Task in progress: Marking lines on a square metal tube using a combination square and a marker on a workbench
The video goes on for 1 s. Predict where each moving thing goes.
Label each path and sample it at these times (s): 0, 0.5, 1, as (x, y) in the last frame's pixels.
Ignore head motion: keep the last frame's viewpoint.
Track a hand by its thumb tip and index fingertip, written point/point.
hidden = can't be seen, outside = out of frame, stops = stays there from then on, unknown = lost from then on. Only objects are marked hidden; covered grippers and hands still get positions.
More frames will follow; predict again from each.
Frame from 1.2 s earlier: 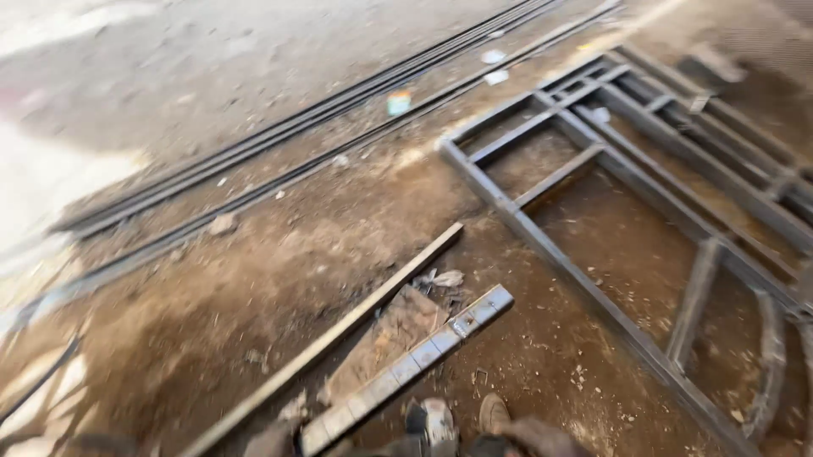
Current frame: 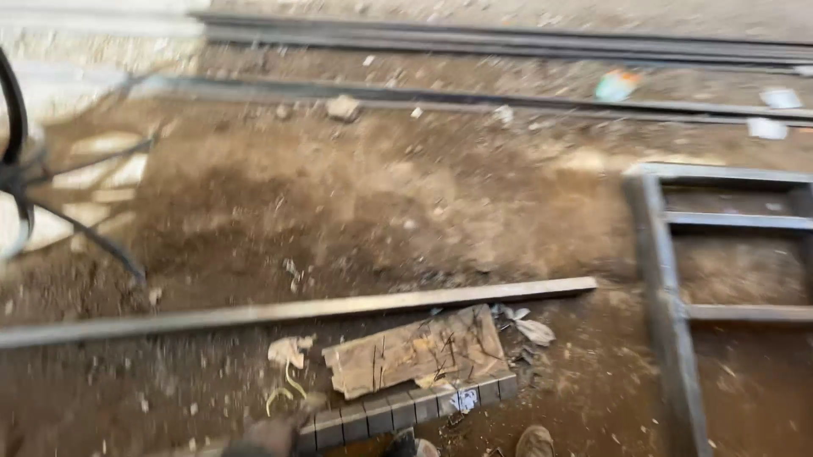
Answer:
short square metal tube with cross cuts: (362, 420) (345, 362) (368, 366)
left hand: (268, 425)/(298, 397) (346, 373)/(348, 354) (373, 393)/(365, 405)

